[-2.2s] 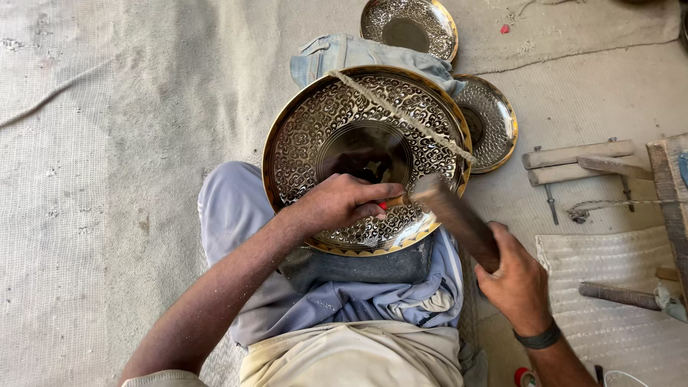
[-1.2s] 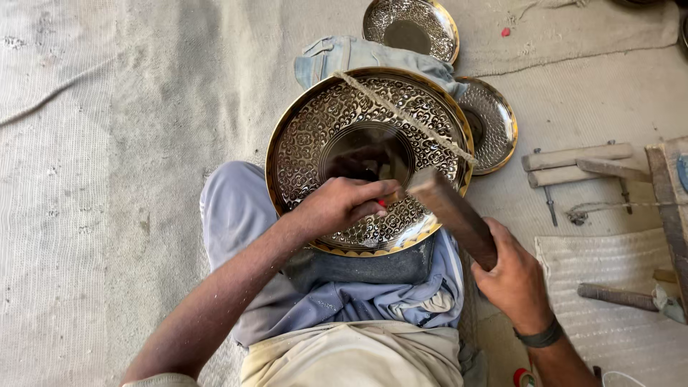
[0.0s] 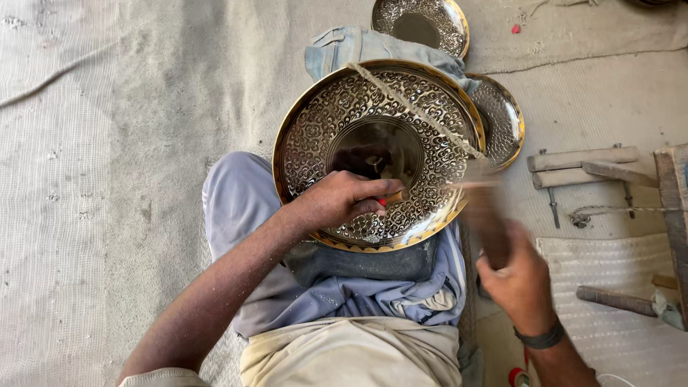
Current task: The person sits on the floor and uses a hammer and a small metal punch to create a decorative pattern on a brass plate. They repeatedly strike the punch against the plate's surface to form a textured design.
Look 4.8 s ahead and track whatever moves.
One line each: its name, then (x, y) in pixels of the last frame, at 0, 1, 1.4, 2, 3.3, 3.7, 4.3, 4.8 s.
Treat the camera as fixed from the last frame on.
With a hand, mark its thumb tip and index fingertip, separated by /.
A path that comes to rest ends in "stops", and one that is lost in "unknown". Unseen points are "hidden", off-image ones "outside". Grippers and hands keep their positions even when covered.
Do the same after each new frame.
wooden bar mallet: (489, 224) (499, 224) (471, 228) (487, 217) (462, 221) (495, 239) (509, 230) (474, 235)
small metal punch with red grip: (389, 199) (386, 201) (386, 202) (378, 200) (380, 201) (385, 189) (403, 205) (405, 208)
left hand: (383, 216)/(401, 185) (380, 217)/(399, 188) (379, 217)/(399, 188) (378, 214)/(390, 182) (374, 213)/(388, 184) (390, 208)/(398, 174) (397, 221)/(417, 191) (396, 222)/(416, 193)
right hand: (482, 253)/(505, 220) (475, 252)/(494, 225) (474, 253)/(498, 219) (478, 254)/(498, 218) (478, 253)/(496, 223) (464, 271)/(487, 245) (478, 262)/(499, 227) (479, 268)/(499, 237)

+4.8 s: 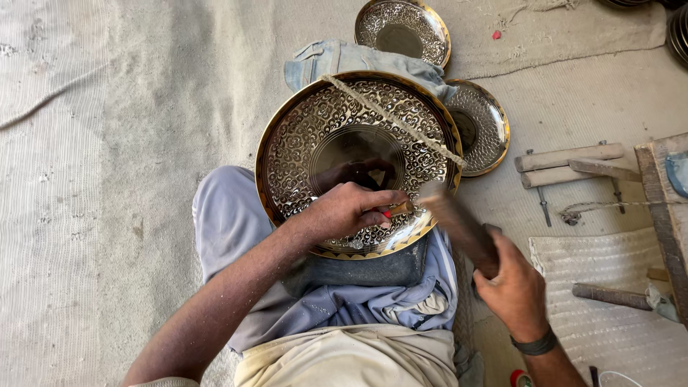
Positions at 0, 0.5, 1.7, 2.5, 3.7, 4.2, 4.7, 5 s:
wooden bar mallet: (466, 234) (471, 237) (489, 254) (561, 254) (464, 248) (466, 245) (481, 244) (493, 254)
left hand: (386, 225)/(405, 196) (385, 225)/(405, 196) (393, 232)/(420, 208) (396, 229)/(421, 202) (395, 229)/(426, 206) (392, 221)/(417, 195) (390, 224)/(408, 196) (396, 227)/(420, 201)
right hand: (472, 267)/(489, 235) (479, 270)/(501, 236) (464, 276)/(489, 253) (483, 273)/(508, 260) (475, 275)/(499, 248) (471, 281)/(490, 249) (469, 271)/(491, 251) (470, 276)/(493, 254)

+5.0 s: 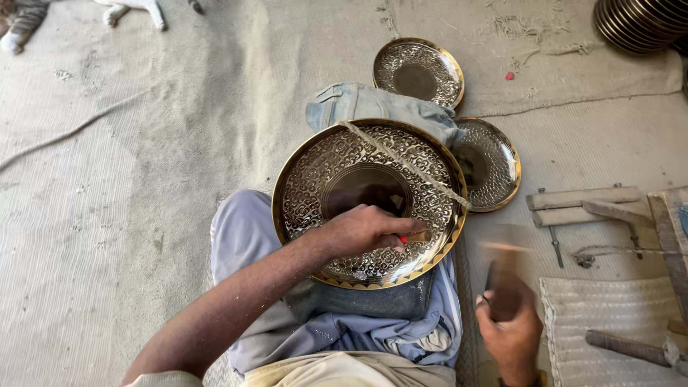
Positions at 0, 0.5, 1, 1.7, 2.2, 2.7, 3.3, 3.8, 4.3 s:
wooden bar mallet: (503, 282) (534, 283) (483, 261) (539, 255) (450, 268) (479, 263) (476, 254) (487, 253) (447, 263)
small metal punch with red grip: (410, 238) (223, 278) (328, 250) (379, 245) stops
left hand: (404, 249)/(429, 225) (221, 260)/(200, 246) (335, 257)/(325, 231) (374, 259)/(389, 229) (374, 257)/(390, 227) (374, 256)/(389, 228) (373, 253)/(387, 223) stops
right hand: (479, 303)/(503, 282) (467, 303)/(501, 274) (447, 297)/(470, 275) (471, 288)/(495, 255) (473, 298)/(489, 262) (469, 301)/(488, 261) (474, 288)/(489, 259) (473, 287)/(489, 256) (474, 299)/(493, 259)

